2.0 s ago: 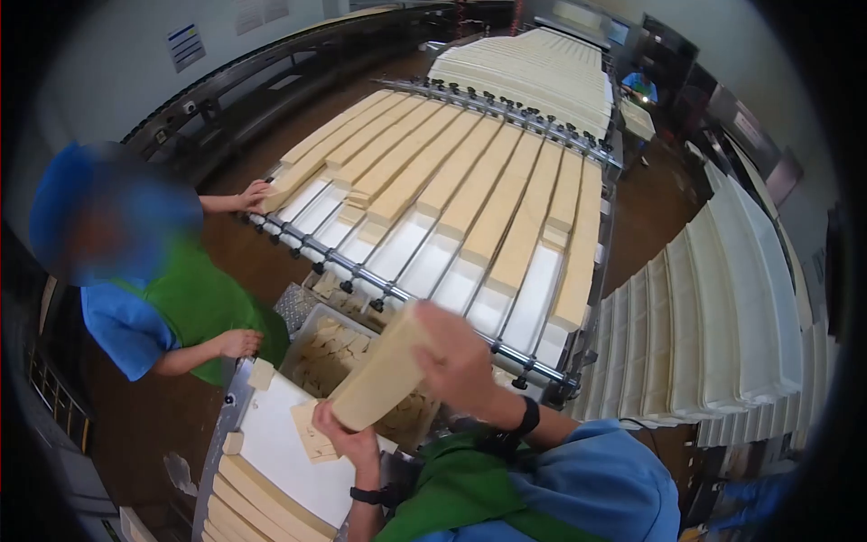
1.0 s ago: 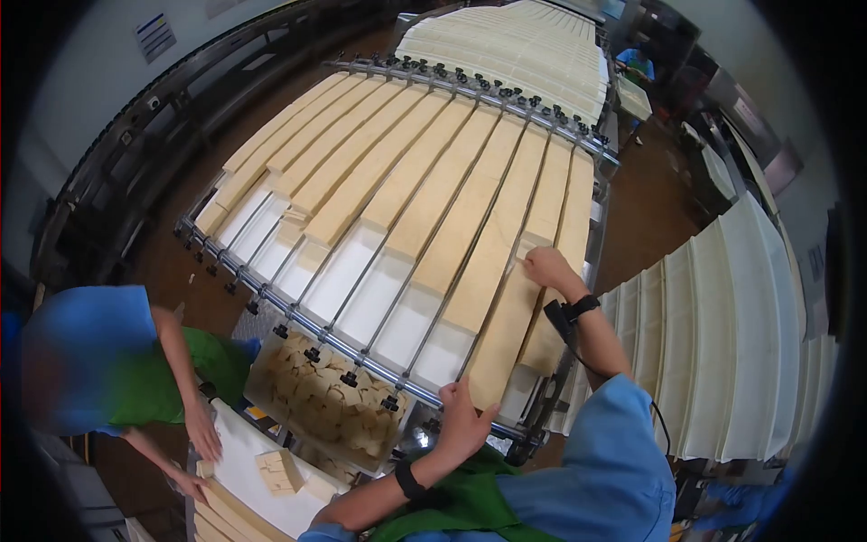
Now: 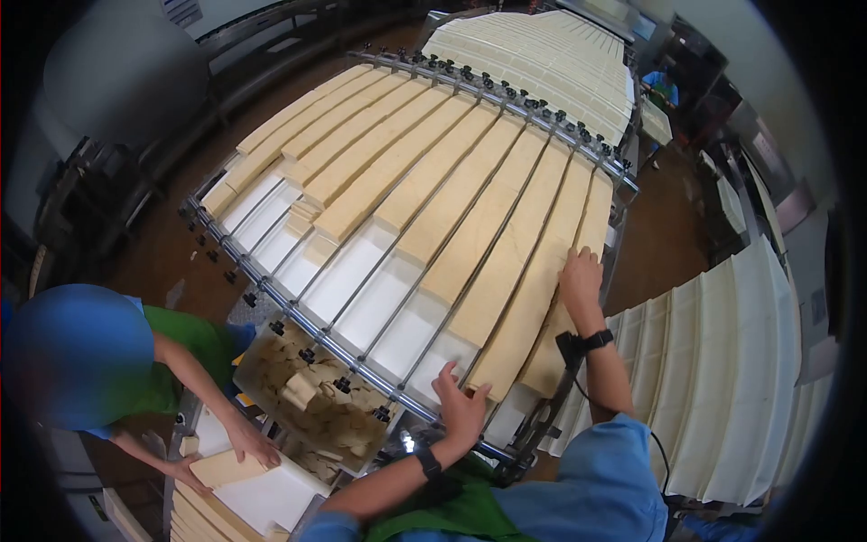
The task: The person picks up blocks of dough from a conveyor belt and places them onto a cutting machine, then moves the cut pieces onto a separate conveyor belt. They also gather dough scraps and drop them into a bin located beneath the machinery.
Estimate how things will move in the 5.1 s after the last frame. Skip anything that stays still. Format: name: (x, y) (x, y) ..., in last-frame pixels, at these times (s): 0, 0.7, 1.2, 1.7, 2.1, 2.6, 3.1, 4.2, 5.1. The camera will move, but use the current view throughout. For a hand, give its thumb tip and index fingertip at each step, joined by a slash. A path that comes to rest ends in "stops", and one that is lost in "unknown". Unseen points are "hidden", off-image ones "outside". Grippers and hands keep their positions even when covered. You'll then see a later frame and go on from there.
long dough block: hidden (222, 512) (222, 512) (222, 512) (222, 512) (222, 513) (226, 500) (317, 300) (346, 261)
left hand: (486, 386)/(455, 364) (420, 411)/(415, 381) (292, 441)/(269, 425) (279, 502)/(265, 489) (273, 523)/(260, 512) (279, 538)/outside (270, 527)/(249, 537) (301, 362)/(261, 335) (286, 333)/(274, 317)
right hand: (563, 270)/(570, 257) (481, 382)/(489, 335) (482, 374)/(487, 332) (465, 388)/(478, 380) (305, 453)/(294, 432) (197, 486)/(181, 473) (200, 470)/(195, 450) (345, 244)/(361, 220) (313, 311)/(290, 286)

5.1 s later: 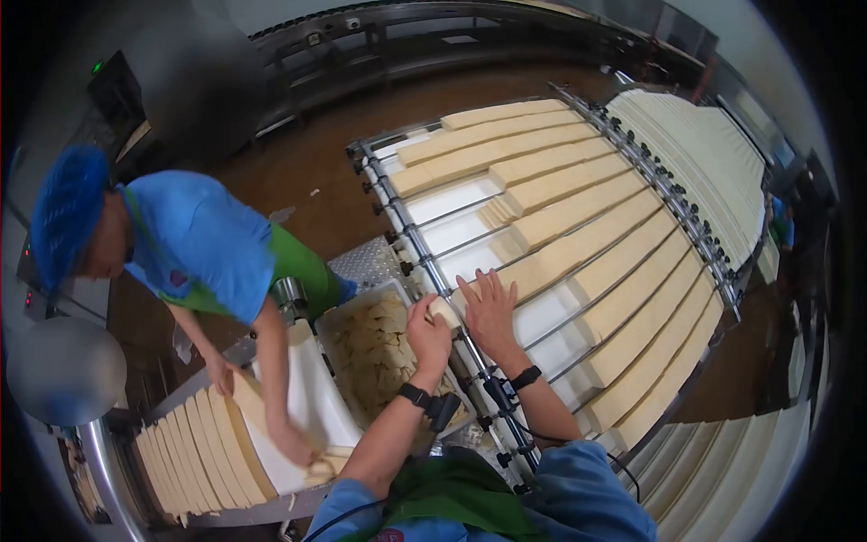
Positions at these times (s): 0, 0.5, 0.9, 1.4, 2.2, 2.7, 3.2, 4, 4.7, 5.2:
empty white plastic bin: hidden hidden hidden hidden hidden outside (519, 520) (473, 454) (468, 440) (470, 440)
left hand: (438, 316)/(434, 297) (416, 381)/(394, 355) (368, 389)/(347, 368) (412, 440)/(402, 420) outside outside (478, 527)/(467, 510) (404, 378)/(384, 365) (380, 368)/(369, 362) (429, 483)/(429, 477)
right hand: (468, 307)/(461, 277) (453, 311)/(461, 277) (644, 526)/(674, 519) unknown

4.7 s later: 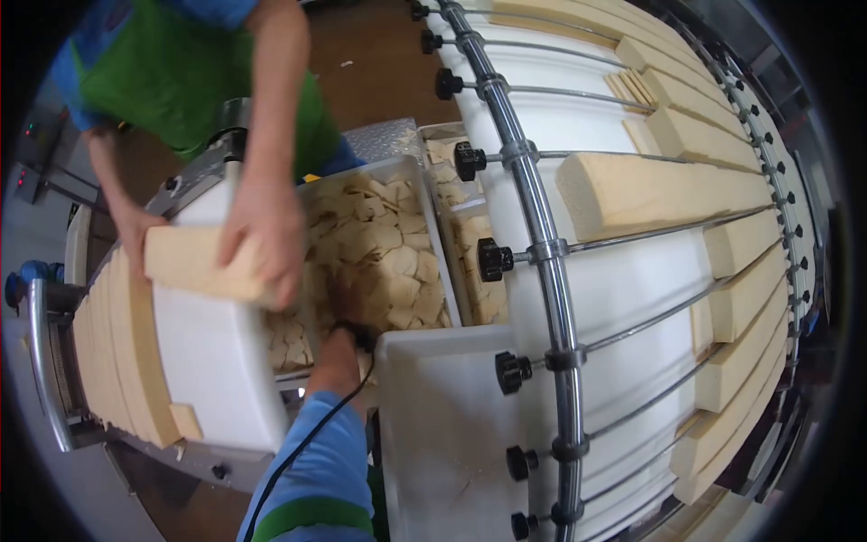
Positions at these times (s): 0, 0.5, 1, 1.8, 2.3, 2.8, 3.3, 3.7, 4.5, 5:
empty white plastic bin: (454, 434) (459, 449) (373, 292) (392, 322) (383, 323) (358, 264) stops
plastic bin full of dough scraps: (368, 257) (364, 277) hidden hidden hidden hidden hidden hidden hidden hidden
long dough block: hidden hidden hidden hidden hidden (142, 345) (142, 345) (139, 347) (166, 360) (668, 375)
left hand: (357, 279)/(344, 265) (381, 454)/(383, 445) (338, 423)/(328, 405) (310, 415)/(292, 388) (311, 409)/(290, 386) (275, 501)/(276, 497) (161, 444)/(134, 433) (170, 443)/(141, 416) (188, 428)/(143, 391) (443, 476)/(423, 390)
right hand: (495, 497)/(499, 490) (482, 523)/(486, 515) (410, 419)/(424, 409) (377, 420)/(378, 415) (373, 409)/(380, 408) (357, 515)/(360, 500) (120, 364)/(110, 329) (128, 273)/(132, 244) (173, 298)/(201, 261) (739, 286)/(757, 268)

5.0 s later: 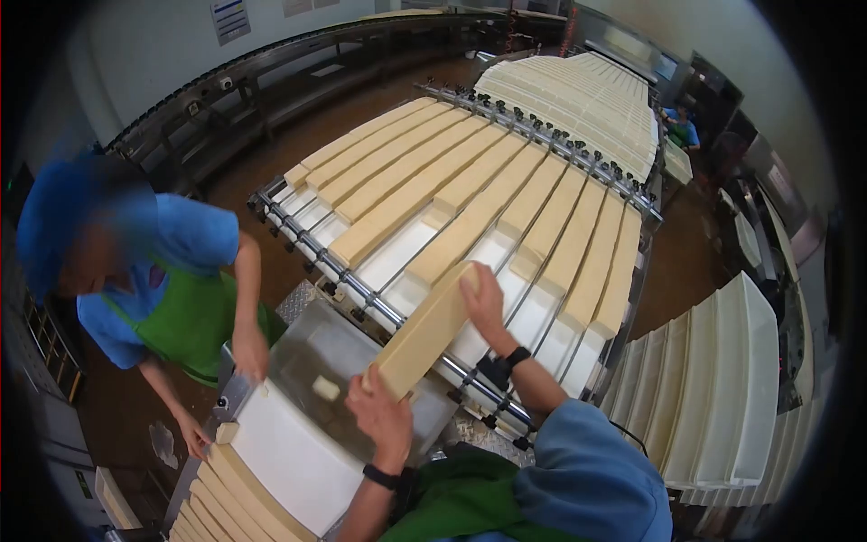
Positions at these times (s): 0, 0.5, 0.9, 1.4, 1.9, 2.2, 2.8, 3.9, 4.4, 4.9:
long dough block: (427, 332) (469, 273) (475, 259) stops
long dough block: hidden hidden (248, 509) (248, 509) (248, 507) (260, 496) (295, 474) (503, 295) stops
thin square dough slice: hidden hidden hidden hidden hidden hidden hidden hidden (463, 347) (487, 370)
left hand: (405, 396)/(373, 368) (442, 307)/(415, 289) (421, 324)/(404, 299) (269, 523)/(259, 524) (294, 535)/outside (296, 526)/(270, 535) (311, 513)/(279, 509) (481, 335)/(460, 307) (453, 349)/(449, 317) (477, 366)/(472, 342)
right hand: (460, 281)/(472, 262) (467, 277)/(478, 251) (442, 312)/(437, 280) (287, 462)/(267, 455) (220, 470)/(211, 454) (238, 456)/(234, 441) (302, 448)/(303, 419) (508, 267)/(526, 248) (489, 316)/(497, 284) (523, 250)/(537, 246)

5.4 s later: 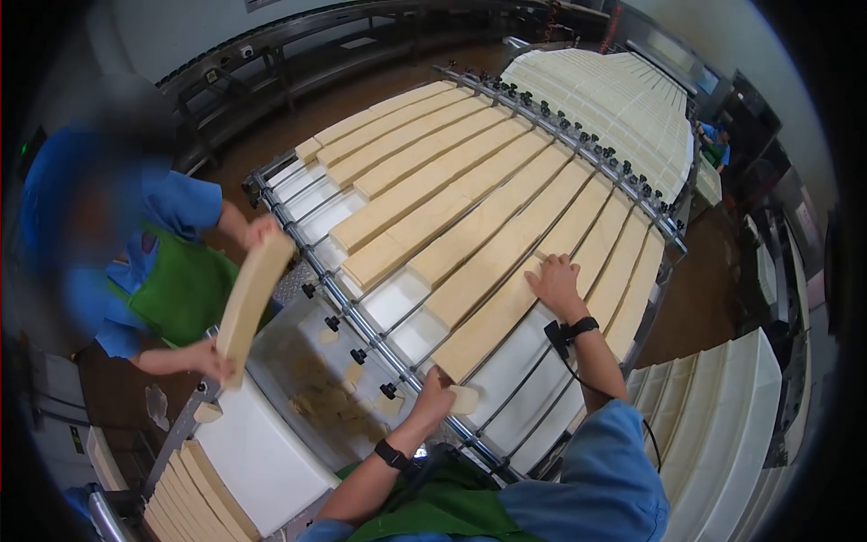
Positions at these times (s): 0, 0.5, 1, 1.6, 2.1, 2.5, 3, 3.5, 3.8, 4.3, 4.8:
long dough block: (490, 321) (494, 313) (510, 294) hidden hidden hidden hidden hidden hidden hidden hidden
long dough block: hidden hidden (222, 488) (222, 488) (225, 490) (239, 466) (249, 459) (247, 455) (251, 452) (353, 417) (523, 356)
thin square dough slice: (463, 400) (475, 388) (349, 390) hidden hidden hidden hidden hidden hidden hidden hidden
left hand: (452, 395)/(451, 368) (462, 380)/(463, 347) (355, 402)/(342, 375) (261, 532)/(243, 541) (260, 522)/(238, 526) (260, 508)/(234, 504) (264, 510)/(248, 503) (275, 488)/(235, 486) (278, 482)/(240, 474) (334, 456)/(308, 429) (507, 409)/(490, 369)
right hand: (529, 275)/(544, 271) (536, 277)/(550, 264) (464, 357)/(467, 318) (245, 465)/(230, 451) (205, 455)/(197, 438) (232, 427)/(229, 409) (237, 416)/(238, 399) (241, 419)/(243, 401) (249, 426)/(249, 410) (387, 397)/(408, 371) (540, 318)/(556, 305)

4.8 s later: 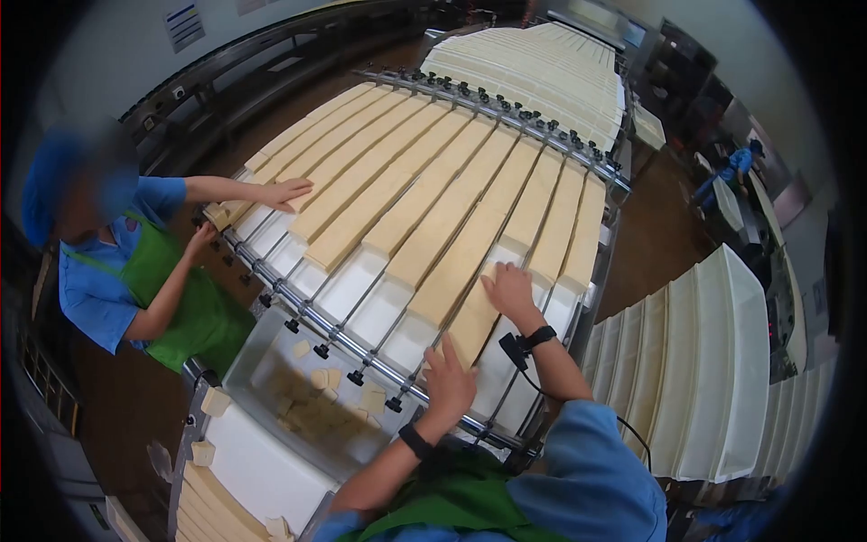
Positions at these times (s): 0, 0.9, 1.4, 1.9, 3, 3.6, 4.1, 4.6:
long dough block: (475, 318) (481, 299) (486, 294) (486, 294) (482, 292) (477, 280) hidden hidden
thin square dough slice: hidden (476, 330) (434, 375) hidden hidden hidden hidden hidden
thin square dough slice: hidden hidden hidden (519, 276) (514, 247) (457, 368) hidden hidden
left hand: (472, 373)/(444, 336) (475, 331)/(461, 337) (431, 388)/(425, 365) (345, 401)/(329, 387) (488, 333)/(470, 321) (402, 399)/(405, 375) (315, 515)/(316, 504) (283, 531)/outside
right hand: (486, 280)/(500, 265) (485, 330)/(485, 322) (494, 324)/(493, 313) (512, 283)/(514, 272) (534, 252)/(539, 246) (465, 374)/(459, 353) (349, 427)/(335, 417) (207, 475)/(193, 465)

